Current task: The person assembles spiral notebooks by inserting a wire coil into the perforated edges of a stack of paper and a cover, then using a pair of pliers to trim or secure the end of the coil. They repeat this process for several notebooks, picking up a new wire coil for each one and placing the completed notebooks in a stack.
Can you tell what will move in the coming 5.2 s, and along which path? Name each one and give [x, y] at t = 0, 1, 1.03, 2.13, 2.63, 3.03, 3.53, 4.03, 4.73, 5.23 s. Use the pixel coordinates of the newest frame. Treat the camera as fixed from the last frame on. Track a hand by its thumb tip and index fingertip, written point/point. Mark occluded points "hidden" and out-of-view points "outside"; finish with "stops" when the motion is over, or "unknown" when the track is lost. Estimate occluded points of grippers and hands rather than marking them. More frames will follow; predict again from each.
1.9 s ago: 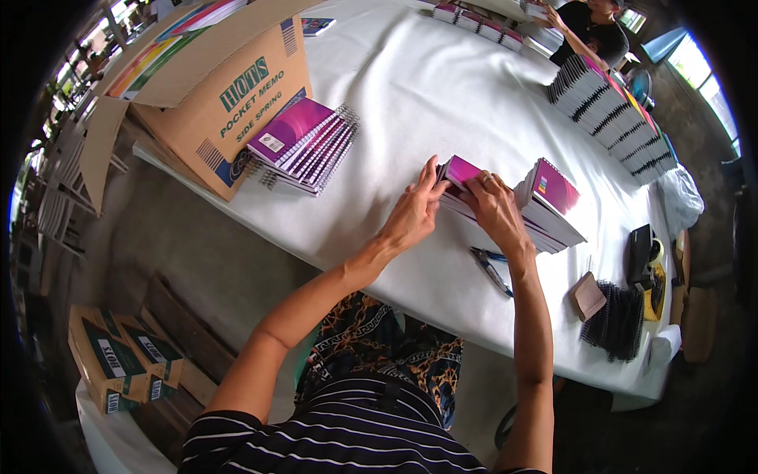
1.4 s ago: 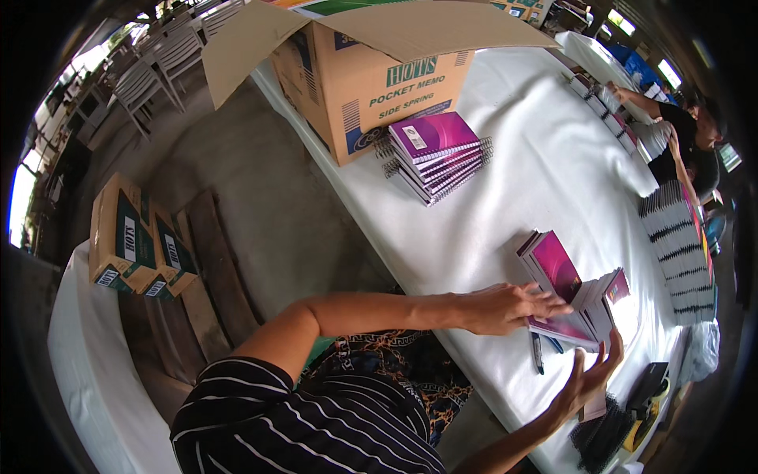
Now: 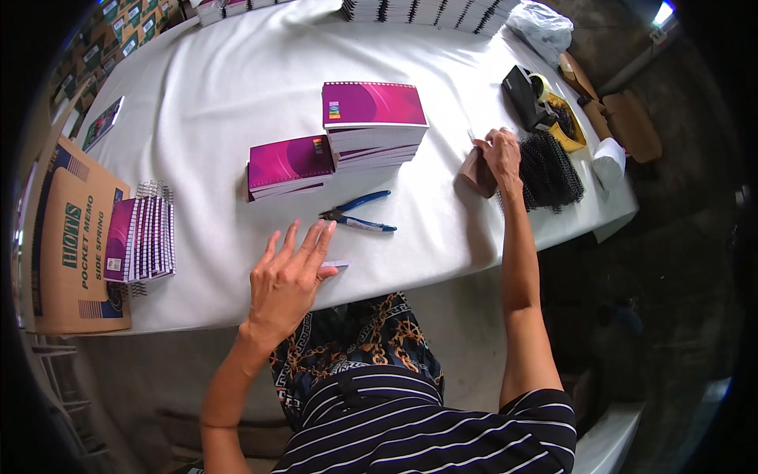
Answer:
purple pocket notebook: [324, 265] [326, 256] [327, 255] [326, 252] [310, 259] [326, 270] [303, 286] [310, 279] [301, 271] [302, 262]
black wire coil: [512, 160] [378, 231] [380, 233] [378, 238] [396, 240] [381, 272] [394, 292] [383, 268] [354, 270] [352, 257]
black wire coil: hidden hidden hidden hidden hidden hidden [451, 160] [440, 170] [414, 192] [414, 192]
brown curved pad: [478, 172] [478, 172] [478, 172] [478, 172] [478, 172] [493, 185] [431, 201] [418, 204] [327, 248] [331, 234]
left hand: [334, 270]/[331, 223] [331, 255]/[338, 213] [332, 255]/[339, 213] [332, 254]/[339, 211] [347, 262]/[355, 217] [347, 282]/[369, 242] [345, 306]/[369, 262] [318, 288]/[327, 232] [320, 277]/[312, 205] [311, 267]/[294, 194]
right hand: [472, 142]/[486, 142] [381, 232]/[362, 222] [377, 235]/[360, 225] [375, 246]/[361, 232] [358, 253]/[361, 240] [483, 201]/[469, 158] [465, 209]/[442, 198] [423, 229]/[417, 196] [373, 253]/[339, 241] [352, 243]/[317, 228]

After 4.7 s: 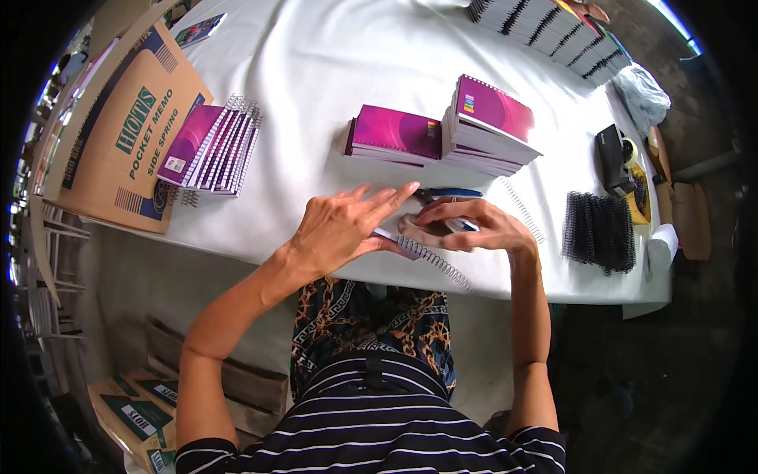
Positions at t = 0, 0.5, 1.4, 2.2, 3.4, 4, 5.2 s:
purple pocket notebook: [381, 241] [385, 232] [380, 231] [361, 226] [348, 197] [358, 196] [183, 152]
black wire coil: [434, 260] [435, 247] [395, 228] [389, 229] [351, 193] [379, 201] [203, 130]
blue-handled pliers: [445, 197] [445, 197] [445, 197] [445, 197] [439, 196] [392, 253] [447, 196]
brown curved pad: [429, 230] [436, 219] [418, 208] [573, 214] stops
left hand: [394, 253]/[420, 183] [390, 241]/[407, 165] [375, 231]/[357, 152] [338, 229]/[369, 194] [350, 225]/[352, 178] [367, 231]/[374, 187] [156, 150]/[170, 90]
right hand: [462, 251]/[428, 227] [447, 234]/[413, 206] [437, 224]/[415, 195] [371, 234]/[368, 213] [445, 200]/[444, 180] [387, 269]/[390, 237] [280, 164]/[292, 93]

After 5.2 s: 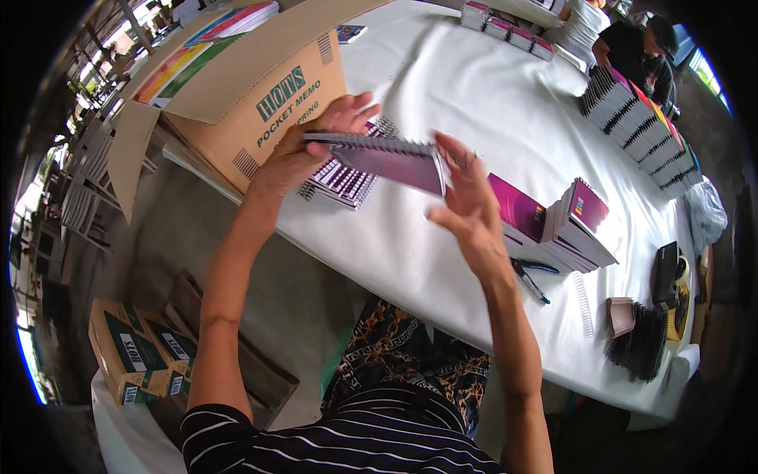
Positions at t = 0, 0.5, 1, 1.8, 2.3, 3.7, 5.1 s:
purple pocket notebook: [381, 162] [322, 145] [344, 142] stops
purple pocket notebook: [518, 206] [518, 206] [510, 208] [476, 283] [478, 288] [469, 285] [475, 286]
black wire coil: [377, 143] [344, 152] stops
black wire coil: [584, 305] [584, 305] [584, 305] [584, 305] [590, 310] [541, 319] [529, 318]
brown curved pad: [621, 315] [621, 315] [621, 315] [621, 315] [621, 315] [621, 315] [524, 296]
left hand: [316, 136]/[347, 87] [332, 130]/[331, 115] [366, 134]/[380, 98] [465, 292]/[482, 223] [491, 301]/[519, 268] [493, 303]/[513, 278] [473, 300]/[510, 244]
right hand: [427, 204]/[453, 146] [356, 197]/[357, 177] [511, 234]/[509, 208] [477, 292]/[487, 283] [583, 292]/[588, 290] [507, 306]/[516, 295] [536, 315]/[512, 285]

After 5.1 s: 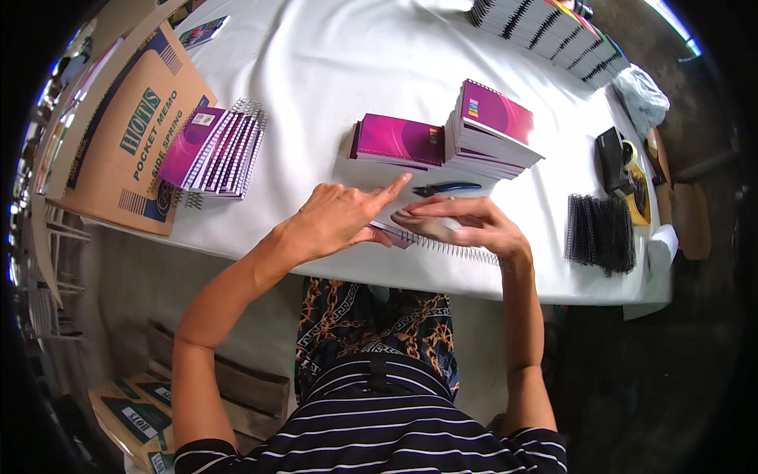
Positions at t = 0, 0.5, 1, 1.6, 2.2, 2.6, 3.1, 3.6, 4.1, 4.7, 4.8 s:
purple pocket notebook: [379, 232] [373, 237] [375, 240] [380, 238] [383, 230] [378, 226] [364, 219] [372, 226] [369, 253] [371, 241] [372, 239]
black wire coil: [448, 248] [417, 236] [406, 241] [435, 246] [426, 237] [421, 233] [429, 218] [426, 229] [456, 275] [427, 262] [416, 261]
blue-handled pliers: [445, 191] [445, 191] [445, 191] [445, 191] [448, 200] [469, 250] [406, 240] [456, 230] [480, 207] stops
brown curved pad: [431, 226] [444, 212] [457, 208] [453, 212] [529, 243] [529, 243] [529, 243] [529, 243] [526, 238] [415, 231] [417, 233]
left hand: [387, 247]/[407, 175] [373, 248]/[378, 218] [376, 246]/[387, 217] [393, 249]/[412, 207] [391, 245]/[411, 203] [384, 239]/[407, 196] [380, 229]/[400, 189] [382, 242]/[409, 199] [381, 274]/[418, 237] [371, 250]/[394, 189] [372, 248]/[393, 186]
right hand: [453, 243]/[418, 217] [420, 238]/[425, 205] [399, 240]/[399, 231] [458, 235]/[472, 210] [449, 217]/[458, 186] [448, 260]/[474, 230] [390, 264]/[424, 226] [438, 230]/[459, 228] [503, 239]/[529, 228] [425, 242]/[401, 224] [447, 241]/[409, 224]

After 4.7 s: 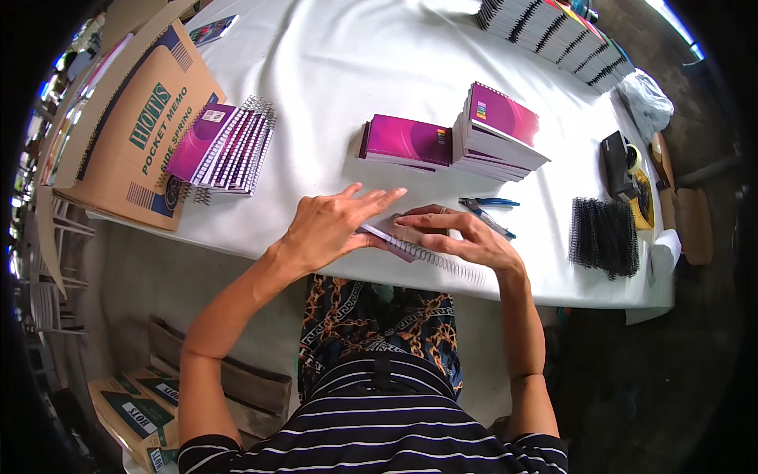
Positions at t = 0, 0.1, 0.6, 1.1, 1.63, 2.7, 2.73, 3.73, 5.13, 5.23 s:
purple pocket notebook: [379, 239] [380, 237] [382, 233] [387, 229] [393, 230] [373, 202] [373, 202] [199, 108] [207, 137] [207, 137]
purple pocket notebook: [410, 140] [410, 140] [410, 140] [410, 140] [410, 140] [410, 140] [410, 140] [410, 140] [394, 237] [395, 235]
black wire coil: [436, 260] [428, 259] [429, 248] [415, 236] [404, 228] [391, 206] [391, 206] [202, 101] [221, 144] [221, 144]
blue-handled pliers: [487, 212] [487, 212] [487, 212] [487, 212] [487, 212] [413, 258] [407, 259] [476, 201] stops
brown curved pad: [424, 230] [426, 231] [419, 223] [408, 211] [398, 208] [549, 221] stops
left hand: [379, 248]/[403, 188] [380, 247]/[402, 185] [384, 236]/[376, 154] [381, 233]/[361, 154] [378, 233]/[358, 153] [383, 236]/[381, 191] [384, 236]/[381, 191] [191, 136]/[188, 93] [390, 229]/[386, 166] [425, 250]/[444, 193]
right hand: [433, 241]/[409, 223] [456, 240]/[418, 223] [443, 228]/[408, 213] [421, 221]/[397, 210] [411, 217]/[388, 201] [412, 265]/[420, 240] [403, 269]/[412, 244] [395, 186]/[396, 153] [403, 248]/[415, 235] [402, 249]/[411, 231]

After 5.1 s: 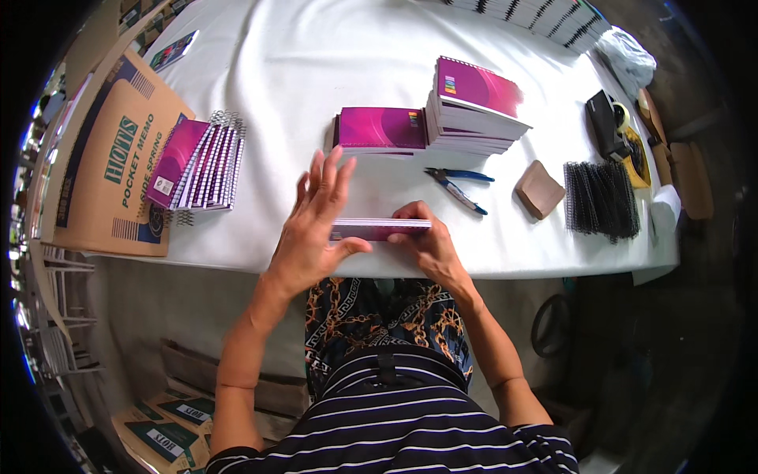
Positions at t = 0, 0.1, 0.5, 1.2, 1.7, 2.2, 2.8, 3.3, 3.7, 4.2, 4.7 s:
purple pocket notebook: [379, 229] [379, 226] [380, 231] [377, 230] [379, 230] [378, 234] [375, 234] [379, 225] [372, 221] [387, 211] [390, 213]
black wire coil: hidden hidden [582, 189] [459, 219] [460, 229] [443, 241] [445, 256] [438, 245] [424, 240] [424, 218] [396, 209]
brown curved pad: [539, 190] [539, 190] [539, 190] [539, 190] [539, 190] [539, 190] [432, 221] [443, 215] [421, 206] [416, 198] [389, 187]
left hand: [368, 223]/[353, 159] [409, 239]/[418, 177] [406, 231]/[423, 188] [396, 233]/[419, 190] [400, 232]/[421, 187] [412, 251]/[427, 212] [385, 246]/[414, 181] [383, 235]/[401, 165] [370, 225]/[389, 156] [371, 211]/[344, 133] [367, 209]/[331, 132]
right hand: [388, 239]/[399, 223] [387, 240]/[393, 220] [568, 164]/[576, 168] [443, 223]/[440, 210] [434, 232]/[437, 216] [440, 240]/[437, 227] [438, 241]/[415, 213] [470, 231]/[416, 201] [448, 224]/[397, 197] [442, 202]/[395, 185] [390, 191]/[379, 182]

